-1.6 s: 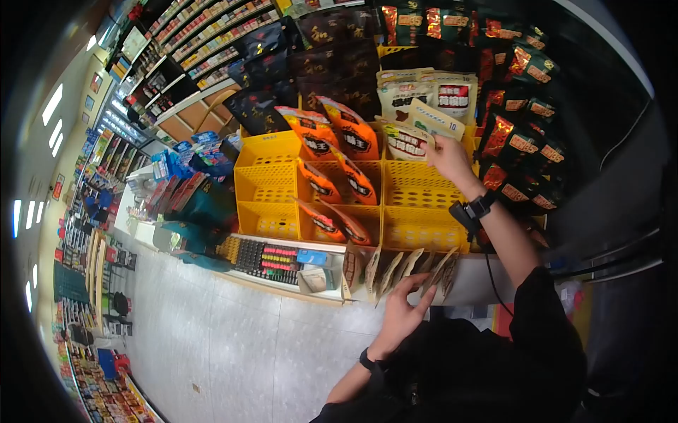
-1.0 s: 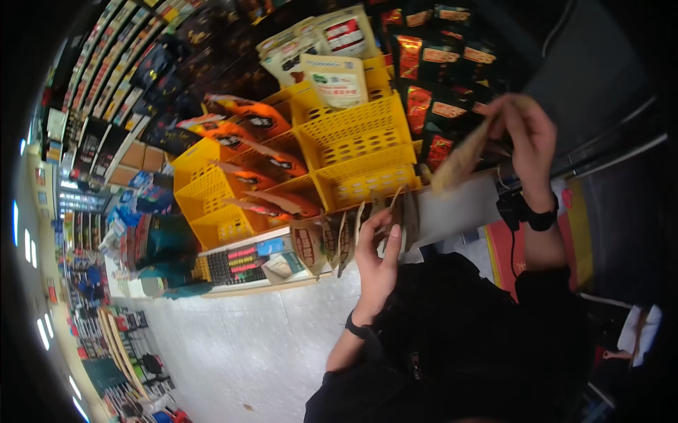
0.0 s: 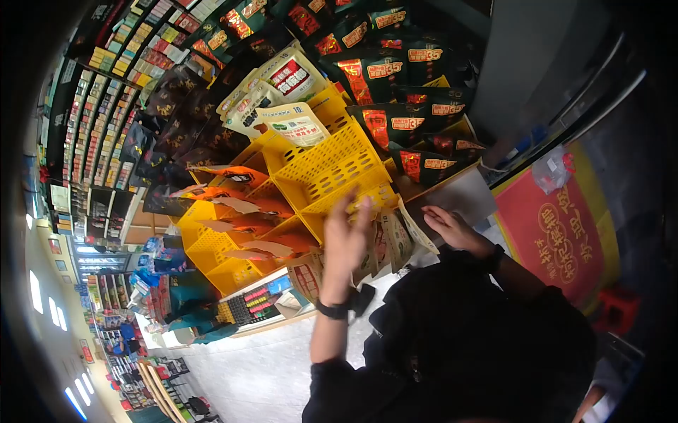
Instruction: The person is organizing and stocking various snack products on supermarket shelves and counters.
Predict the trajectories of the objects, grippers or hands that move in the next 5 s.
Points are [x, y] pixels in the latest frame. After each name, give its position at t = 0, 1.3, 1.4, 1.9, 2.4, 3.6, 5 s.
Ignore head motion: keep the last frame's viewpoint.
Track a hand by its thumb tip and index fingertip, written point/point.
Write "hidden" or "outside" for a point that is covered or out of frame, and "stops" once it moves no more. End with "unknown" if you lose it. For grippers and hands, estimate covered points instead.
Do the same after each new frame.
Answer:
cream betel nut pouch with red label: [293, 126] [390, 193] [411, 195] [443, 227] [441, 226] [321, 193] [306, 122]
left hand: [356, 192]/[340, 181] [398, 211]/[417, 193] [433, 221]/[446, 208] [456, 225]/[464, 213] [420, 225]/[420, 211] [290, 236]/[288, 222] [300, 231]/[300, 222]
right hand: [426, 219]/[425, 210] [464, 199]/[452, 197] [465, 198]/[454, 195] [459, 215]/[454, 203] [465, 242]/[453, 204] [327, 208]/[321, 187] [317, 123]/[328, 122]

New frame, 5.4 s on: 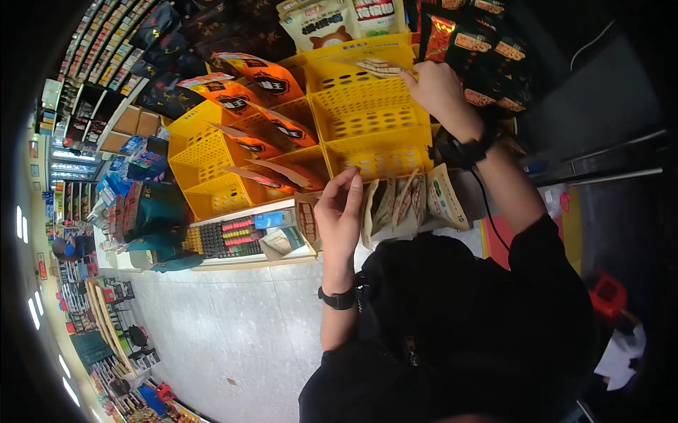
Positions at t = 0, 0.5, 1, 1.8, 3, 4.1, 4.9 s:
cream betel nut pouch with red label: [446, 198] [446, 198] [446, 198] [487, 173] [330, 43] [340, 60] [340, 60]
cream betel nut pouch with red label: [379, 69] [382, 76] [377, 49] stops
cream betel nut pouch with red label: [418, 199] [418, 199] [418, 199] [418, 199] hidden [452, 184] [415, 82]
left hand: [359, 180]/[356, 171] [398, 185]/[392, 177] [387, 189]/[383, 182] [456, 222]/[434, 166] [353, 66]/[336, 59] [416, 153]/[403, 138] [382, 107]/[366, 93]
right hand: [407, 75]/[422, 80] [419, 101]/[417, 63] [400, 50]/[413, 56] [499, 178]/[506, 185] [353, 57]/[363, 67] [467, 181]/[474, 186] [430, 107]/[430, 105]

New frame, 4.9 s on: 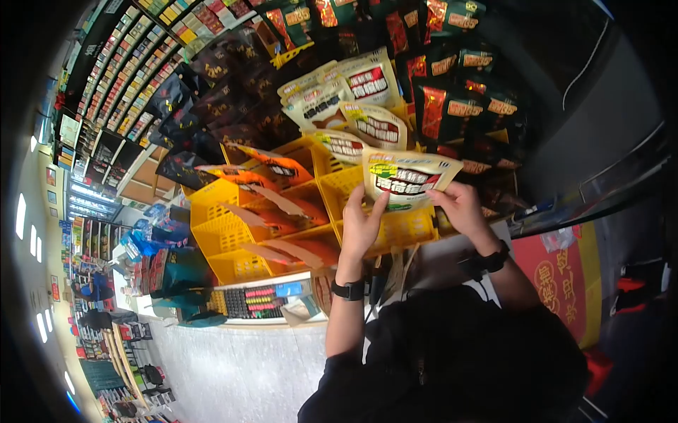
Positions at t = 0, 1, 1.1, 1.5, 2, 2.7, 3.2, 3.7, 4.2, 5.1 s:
cream betel nut pouch with red label: [407, 179] [399, 197] stops
cream betel nut pouch with green logo: [407, 270] [409, 273] [413, 276] [434, 268] [387, 206] [372, 201] [378, 196] stops
cream betel nut pouch with red label: [393, 275] [393, 275] [393, 275] [393, 275] [393, 275] [393, 275] [393, 275] [419, 280] [393, 248] [357, 199]
left hand: [382, 196]/[367, 183] [390, 240]/[386, 238] [397, 248]/[392, 245] [419, 269]/[407, 236] [355, 208]/[351, 197] [366, 226]/[361, 228] [383, 272]/[378, 266] [404, 278]/[386, 263] [376, 250]/[367, 241] [361, 206]/[336, 193]
right hand: [426, 192]/[427, 188] [408, 274]/[426, 273] [415, 272]/[421, 271] [446, 275]/[448, 271] [410, 214]/[414, 207] [396, 199]/[394, 188] [385, 265]/[390, 252] [421, 256]/[418, 242] [403, 259]/[401, 249] [377, 209]/[376, 200]

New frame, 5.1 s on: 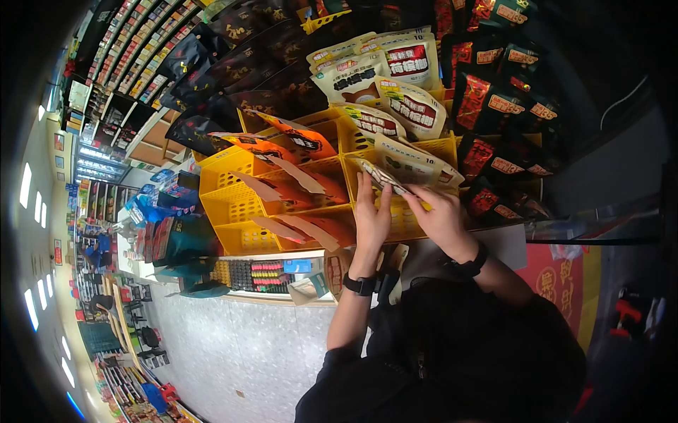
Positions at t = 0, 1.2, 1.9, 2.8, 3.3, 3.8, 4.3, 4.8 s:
cream betel nut pouch with red label: [372, 122] [372, 122] [372, 122] [372, 122] [372, 122] [379, 103] [381, 103] [388, 104]
cream pouch with brown picture: [397, 261] [413, 269] [430, 128] [339, 95] [345, 96] [352, 108] [356, 111] [358, 119]
left hand: [387, 186]/[360, 169] [402, 294]/[383, 246] [395, 225]/[347, 183] [328, 106]/[346, 104] [326, 103]/[343, 102] [326, 103]/[335, 101] [308, 102]/[331, 95] [378, 110]/[365, 109]
right hand: [405, 194]/[406, 183] [446, 241]/[445, 237] [442, 158]/[439, 141] [364, 102]/[372, 97] [370, 111]/[377, 107] [385, 124]/[388, 125] [391, 126]/[392, 124] [411, 135]/[406, 132]

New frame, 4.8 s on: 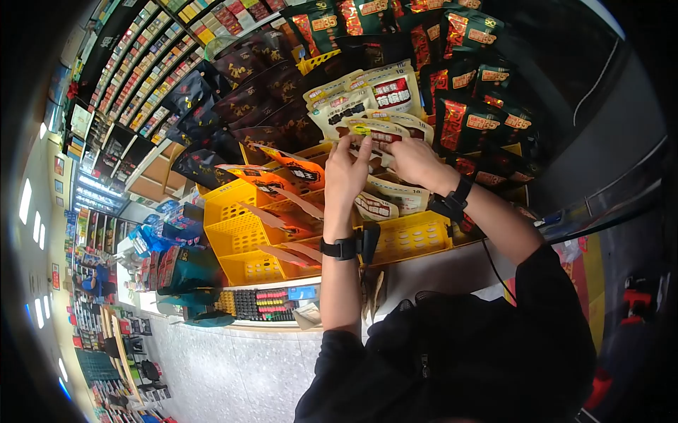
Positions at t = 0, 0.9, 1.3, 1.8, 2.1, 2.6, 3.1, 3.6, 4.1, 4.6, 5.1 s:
cream betel nut pouch with red label: [378, 293] [378, 293] [390, 294] [427, 244] [426, 231] stops
cream betel nut pouch with red label: [367, 297] [367, 297] [367, 297] [367, 297] [367, 297] [367, 297] [363, 304] [409, 237] [405, 246] stops
cream betel nut pouch with red label: [339, 295] [339, 295] [339, 295] [339, 295] [339, 295] [339, 295] [339, 295] [339, 295] [339, 295] [339, 300] [377, 311]
left hand: [368, 140]/[356, 140] [345, 285]/[350, 290] [384, 299]/[380, 302] [428, 252]/[404, 244] [422, 239]/[406, 228] [397, 304]/[396, 307] [376, 315]/[364, 315] [408, 265]/[387, 246] [381, 314]/[380, 322] [347, 324]/[336, 318] [353, 328]/[352, 312]
right hand: [399, 161]/[394, 159] [405, 286]/[388, 263] [402, 291]/[395, 290] [451, 248]/[448, 240] [453, 244]/[456, 228] [384, 289]/[366, 263] [381, 294]/[378, 290] [426, 255]/[423, 249] [422, 258]/[422, 250] [335, 298]/[327, 290] [391, 299]/[390, 294]

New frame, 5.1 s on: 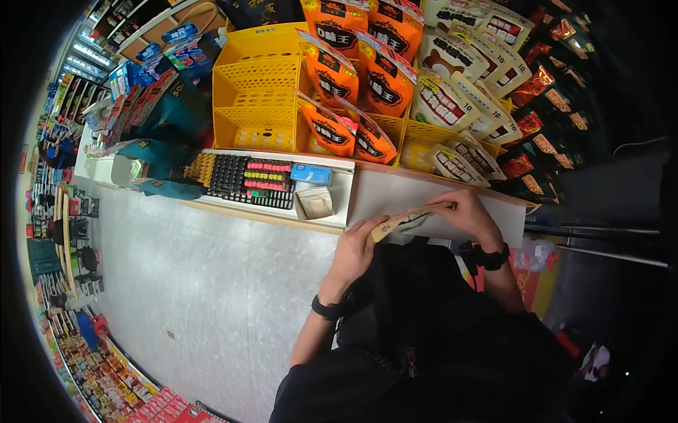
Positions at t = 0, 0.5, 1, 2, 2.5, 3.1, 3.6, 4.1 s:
cream betel nut pouch with red label: [405, 221] [432, 153] stops
dark green and red snack pouch: [523, 173] [523, 173] [523, 173] [523, 173] [523, 173] [549, 203] [477, 226] [391, 209]
left hand: [379, 230]/[387, 210] [438, 178]/[428, 153] [431, 169]/[421, 150] [453, 202]/[451, 198] [496, 203]/[491, 203] [518, 220]/[503, 193] [468, 241]/[462, 217] [396, 229]/[380, 209]
right hand: [435, 210]/[433, 204] [453, 177]/[449, 174] [474, 184]/[482, 180] [490, 199]/[494, 196] [521, 204]/[534, 192] [558, 216]/[558, 213] [498, 223]/[494, 207] [406, 214]/[406, 176]

